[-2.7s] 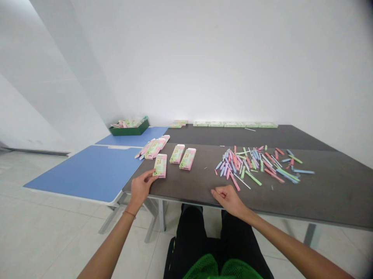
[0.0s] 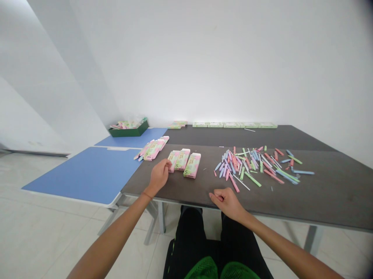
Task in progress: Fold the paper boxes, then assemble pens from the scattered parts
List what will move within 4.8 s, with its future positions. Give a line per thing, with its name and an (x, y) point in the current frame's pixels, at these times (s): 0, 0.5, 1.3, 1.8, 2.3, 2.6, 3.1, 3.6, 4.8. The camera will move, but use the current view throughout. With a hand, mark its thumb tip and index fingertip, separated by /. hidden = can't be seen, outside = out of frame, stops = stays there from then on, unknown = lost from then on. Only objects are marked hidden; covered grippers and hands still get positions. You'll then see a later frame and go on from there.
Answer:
pink and green paper box: (156, 148) (156, 148) (158, 145) (171, 143) (185, 163) (192, 175) (198, 188) (205, 186) (201, 192)
left hand: (168, 168)/(173, 167) (165, 172)/(165, 173) (166, 154)/(164, 149) (167, 149)/(164, 151) (175, 165)/(178, 164) (183, 176)/(186, 174) (179, 174)/(191, 175) (203, 213)/(195, 181) (195, 209)/(199, 210)
right hand: (210, 194)/(224, 201) (211, 195)/(225, 201) (210, 195)/(224, 202) (210, 193)/(224, 201) (212, 176)/(207, 175) (210, 177)/(211, 156) (205, 187)/(196, 168) (205, 186)/(202, 167) (200, 199)/(200, 175)

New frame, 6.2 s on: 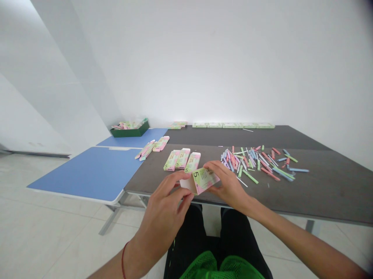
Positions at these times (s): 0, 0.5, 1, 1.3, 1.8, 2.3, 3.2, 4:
left hand: (189, 192)/(193, 197) (188, 191)/(193, 195) (197, 200)/(196, 188) (196, 201)/(198, 191) (193, 197)/(196, 193) (196, 198)/(198, 192) (197, 195)/(198, 177) (196, 194)/(194, 187)
right hand: (206, 184)/(203, 167) (207, 183)/(203, 167) (202, 187)/(203, 169) (202, 187)/(202, 168) (204, 186)/(203, 168) (204, 184)/(202, 168) (209, 179)/(202, 170) (219, 206)/(234, 200)

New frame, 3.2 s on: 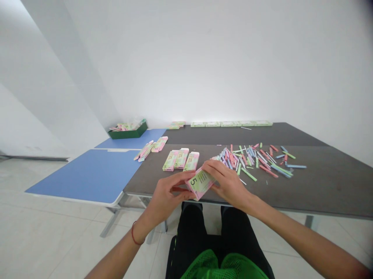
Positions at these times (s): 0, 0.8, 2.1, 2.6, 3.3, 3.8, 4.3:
pink and green paper box: (200, 183) (204, 177) (200, 210) (200, 210) (202, 190) (161, 162) (160, 159)
left hand: (195, 195)/(196, 176) (195, 193)/(193, 187) (201, 204)/(193, 193) (200, 204)/(193, 194) (198, 203)/(197, 197) (163, 176)/(160, 172) (157, 166)/(154, 163)
right hand: (208, 179)/(200, 170) (217, 205)/(230, 199) unknown

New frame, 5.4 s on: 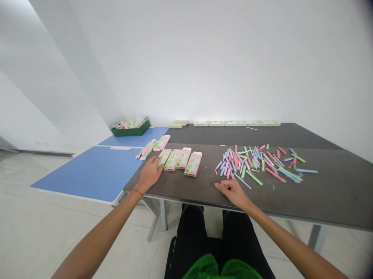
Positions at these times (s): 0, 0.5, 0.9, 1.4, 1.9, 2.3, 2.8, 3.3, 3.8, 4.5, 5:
pink and green paper box: (164, 157) (163, 158) (156, 150) (161, 159) (163, 158) (161, 159) (163, 158) stops
left hand: (162, 164)/(162, 159) (160, 165)/(154, 159) (152, 162)/(150, 155) (159, 169)/(163, 167) (157, 169)/(164, 166) (174, 174)/(184, 166) (169, 174)/(168, 161) (168, 171)/(171, 162) (168, 171)/(171, 165) (167, 171)/(170, 165) (166, 169)/(168, 159)
right hand: (216, 184)/(229, 193) (216, 184)/(229, 193) (216, 184)/(229, 193) (216, 183)/(229, 192) (216, 184)/(229, 193) (215, 184)/(228, 193) (192, 186)/(187, 168) (187, 176)/(182, 161) (187, 175)/(183, 165) (185, 174)/(184, 162) (192, 169)/(189, 159)

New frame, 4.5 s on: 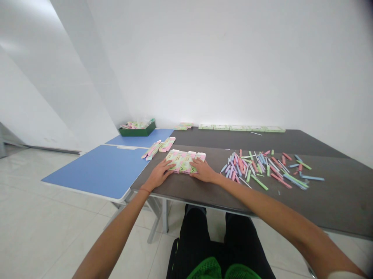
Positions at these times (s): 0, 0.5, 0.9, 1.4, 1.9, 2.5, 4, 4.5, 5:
pink and green paper box: (197, 162) (198, 164) (198, 164) (198, 164) (198, 164) (198, 162) (199, 170) (199, 170) (198, 166)
pile of flat paper box blanks: (159, 147) (159, 147) (159, 147) (159, 147) (159, 147) (159, 147) (148, 148) (145, 147) (145, 147)
left hand: (173, 171)/(175, 166) (172, 169)/(173, 160) (172, 169)/(173, 162) (171, 168)/(172, 161) (171, 168)/(172, 163) (193, 177)/(201, 170) (157, 148)/(152, 144) (154, 147)/(148, 142) (195, 179)/(204, 171)
right hand: (190, 175)/(189, 164) (197, 171)/(195, 161) (242, 199)/(239, 205) (296, 208)/(296, 211) stops

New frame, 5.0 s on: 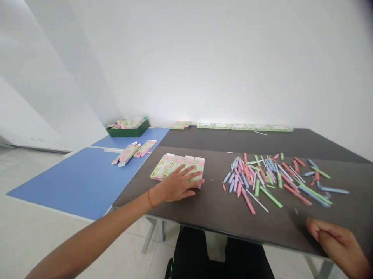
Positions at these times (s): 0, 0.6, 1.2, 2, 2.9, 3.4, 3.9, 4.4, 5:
pink and green paper box: (173, 165) (166, 162) (163, 161) (166, 160) stops
pink and green paper box: (185, 166) (176, 160) (173, 161) (176, 161) stops
pink and green paper box: (197, 171) (187, 159) (184, 160) (186, 161) stops
pink and green paper box: (162, 167) (154, 161) (153, 161) (157, 158) stops
left hand: (193, 192)/(204, 182) (180, 175)/(192, 171) (150, 175)/(143, 166) (158, 171)/(155, 163) (182, 183)/(185, 173) (209, 209)/(219, 200) (207, 208)/(216, 198) stops
right hand: (315, 238)/(322, 244) (314, 237)/(318, 242) (256, 206)/(245, 207) (181, 180)/(177, 168) (264, 222)/(254, 213) (316, 219)/(324, 231) (318, 222)/(326, 236) stops

